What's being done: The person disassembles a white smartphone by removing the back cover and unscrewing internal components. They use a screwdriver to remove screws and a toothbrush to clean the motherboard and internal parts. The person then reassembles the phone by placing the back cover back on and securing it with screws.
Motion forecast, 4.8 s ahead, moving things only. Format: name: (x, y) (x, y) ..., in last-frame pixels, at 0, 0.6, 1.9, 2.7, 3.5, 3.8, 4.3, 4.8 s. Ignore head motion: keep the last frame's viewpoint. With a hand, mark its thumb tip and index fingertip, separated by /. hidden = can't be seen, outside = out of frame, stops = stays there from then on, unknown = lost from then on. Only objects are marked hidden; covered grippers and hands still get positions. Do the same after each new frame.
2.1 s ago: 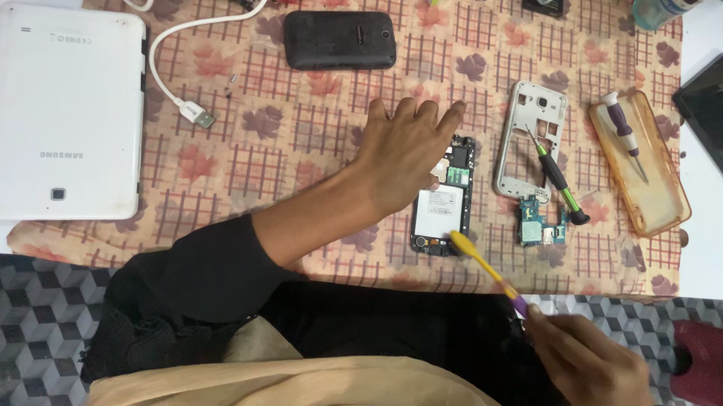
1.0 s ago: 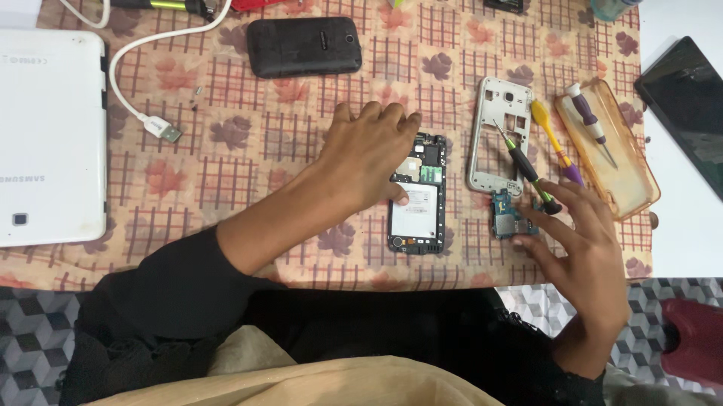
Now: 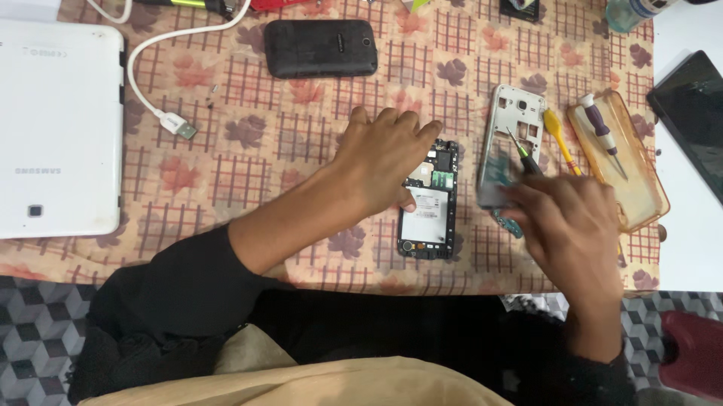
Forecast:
blue motherboard with metal shields: (495, 188) (434, 171) (450, 168) stops
small narrow blue circuit board: (509, 224) (509, 224) (509, 224) (427, 247) (413, 234) (417, 233) stops
left hand: (406, 214)/(428, 120) (408, 171)/(415, 148) (397, 151)/(426, 113) (422, 222)/(414, 151) (424, 241)/(447, 126) (416, 237)/(452, 131) (412, 239)/(452, 143) (419, 254)/(456, 148)
right hand: (502, 212)/(514, 188) (436, 193)/(433, 173) (530, 211)/(522, 189) (444, 272)/(440, 247) (444, 263)/(429, 246) (442, 259)/(431, 245) stops

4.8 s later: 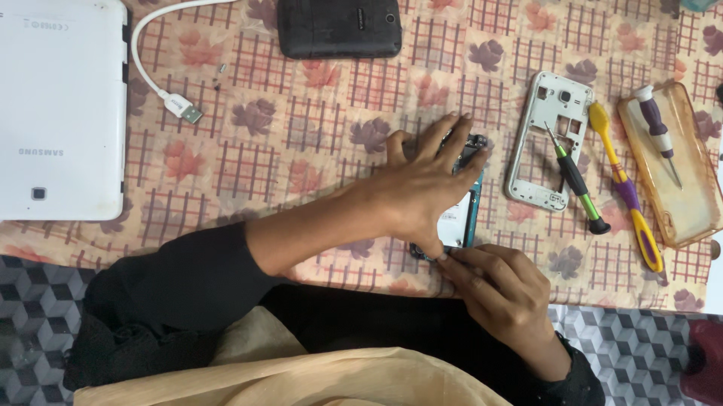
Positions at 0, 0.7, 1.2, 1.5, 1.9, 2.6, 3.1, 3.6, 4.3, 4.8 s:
left hand: (430, 264)/(482, 150) (427, 251)/(482, 156) (433, 240)/(481, 153) (431, 245)/(483, 154) (429, 247)/(483, 154) (434, 259)/(481, 152) (432, 250)/(480, 152) (432, 250)/(483, 159) (431, 265)/(480, 177) (429, 268)/(479, 177)
right hand: (454, 269)/(447, 255) (451, 269)/(443, 255) (462, 270)/(439, 250) (452, 271)/(441, 250) (461, 286)/(441, 273) (474, 266)/(463, 259) (473, 261)/(461, 250) (482, 262)/(474, 256) (721, 178)/(711, 182) outside/(714, 173)

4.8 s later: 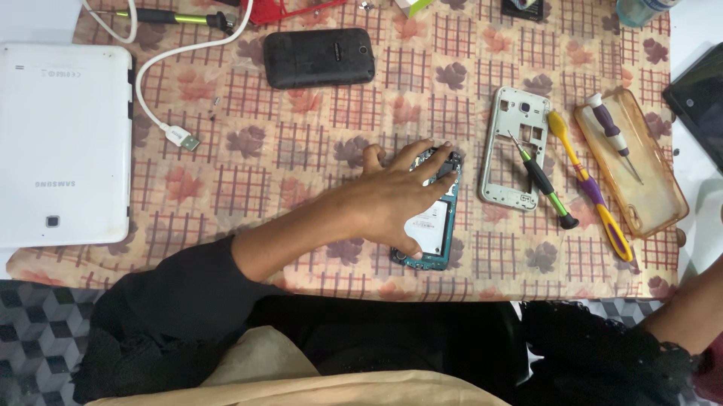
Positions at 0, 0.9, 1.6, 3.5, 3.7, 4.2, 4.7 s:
white phone rear frame: (515, 149) (515, 149) (515, 149) (515, 149) (515, 149) (498, 166) (443, 196)
left hand: (409, 262)/(447, 176) (405, 263)/(447, 178) (408, 259)/(443, 179) (406, 246)/(444, 177) (409, 246)/(443, 175) (424, 218)/(440, 123) (431, 179)/(433, 122)

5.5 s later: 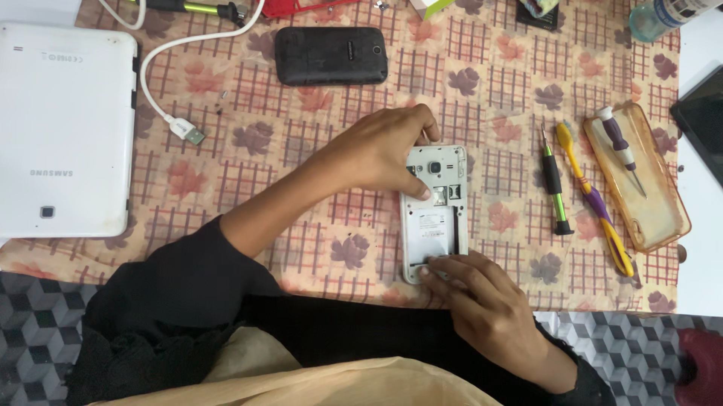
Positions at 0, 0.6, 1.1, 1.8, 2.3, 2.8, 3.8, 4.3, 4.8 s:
opened smartphone body: (433, 222) (498, 227) (518, 223) (550, 218) (495, 199) (460, 209) (450, 201) stops
white phone rear frame: (435, 213) (498, 214) (519, 210) (564, 203) (498, 182) (459, 201) (455, 194) stops
green and black screwdriver: (552, 178) (552, 178) (552, 178) (552, 178) (552, 178) (552, 178) (565, 235) (561, 223) (584, 234)
left hand: (422, 202)/(430, 142) (481, 213)/(487, 182) (496, 181)/(494, 188) (489, 261)/(503, 230) (488, 175)/(474, 116) (452, 171)/(453, 133) (364, 188)/(369, 197) (381, 184)/(383, 190) (450, 205)/(451, 206)
right hand: (458, 295)/(426, 271) (521, 258)/(532, 235) (534, 247)/(547, 230) (536, 244)/(559, 233) (485, 255)/(538, 196) (581, 227)/(551, 201) (594, 247)/(639, 241) (547, 231)/(632, 227) (551, 238)/(672, 244)

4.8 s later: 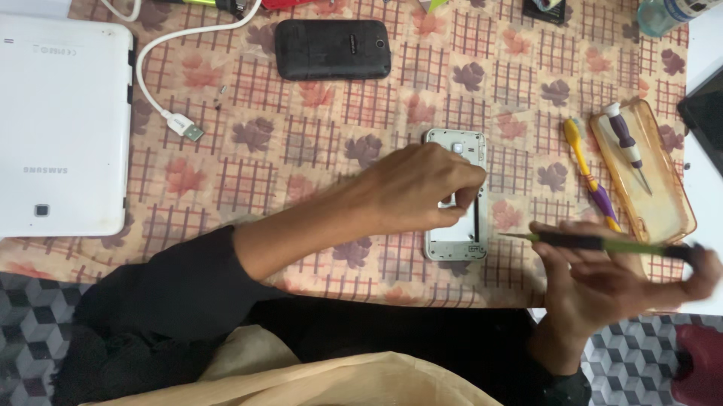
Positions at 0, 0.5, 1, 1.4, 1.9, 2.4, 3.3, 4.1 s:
green and black screwdriver: (593, 242) (592, 281) (593, 287) (571, 281) (530, 265) (514, 266) (506, 260) (512, 254)
left hand: (451, 204)/(452, 205) (484, 237)/(483, 217) (483, 244)/(485, 225) (473, 251)/(522, 193) (410, 161)/(416, 147) (374, 151)/(376, 171) (373, 189)/(368, 199) (380, 186)/(379, 192)
right hand: (552, 238)/(678, 248) (549, 257)/(714, 331) (543, 268)/(694, 344) (516, 274)/(651, 319) (494, 259)/(592, 268) (500, 272)/(572, 269) (485, 272)/(567, 268) (485, 265)/(570, 260)

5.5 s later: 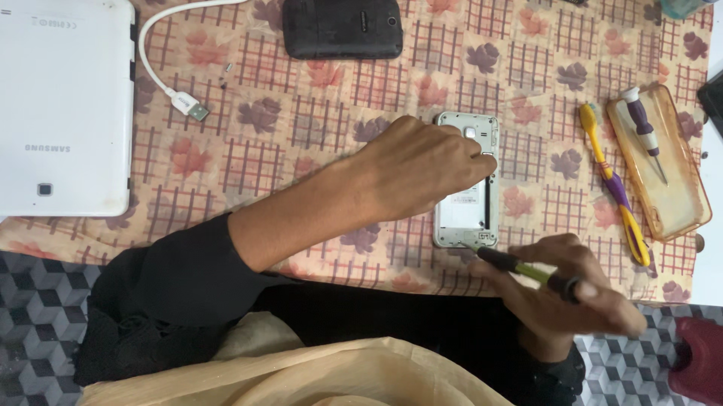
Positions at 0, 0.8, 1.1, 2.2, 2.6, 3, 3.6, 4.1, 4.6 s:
green and black screwdriver: (520, 267) (565, 273) (597, 298) (587, 309) (589, 310) (585, 315) (579, 307) (551, 285) (550, 272)
left hand: (434, 154)/(445, 170) (472, 203)/(483, 202) (487, 212)/(518, 194) (486, 218)/(517, 210) (485, 222)/(518, 211) (483, 220)/(516, 210) (497, 222)/(518, 190) (437, 147)/(423, 153) (366, 151)/(364, 167)
right hand: (488, 269)/(582, 273) (542, 252)/(629, 301) (577, 264)/(659, 326) (570, 278)/(630, 302) (572, 275)/(655, 336) (553, 290)/(641, 330) (542, 274)/(646, 319) (631, 317)/(544, 269) (622, 291)/(547, 259)

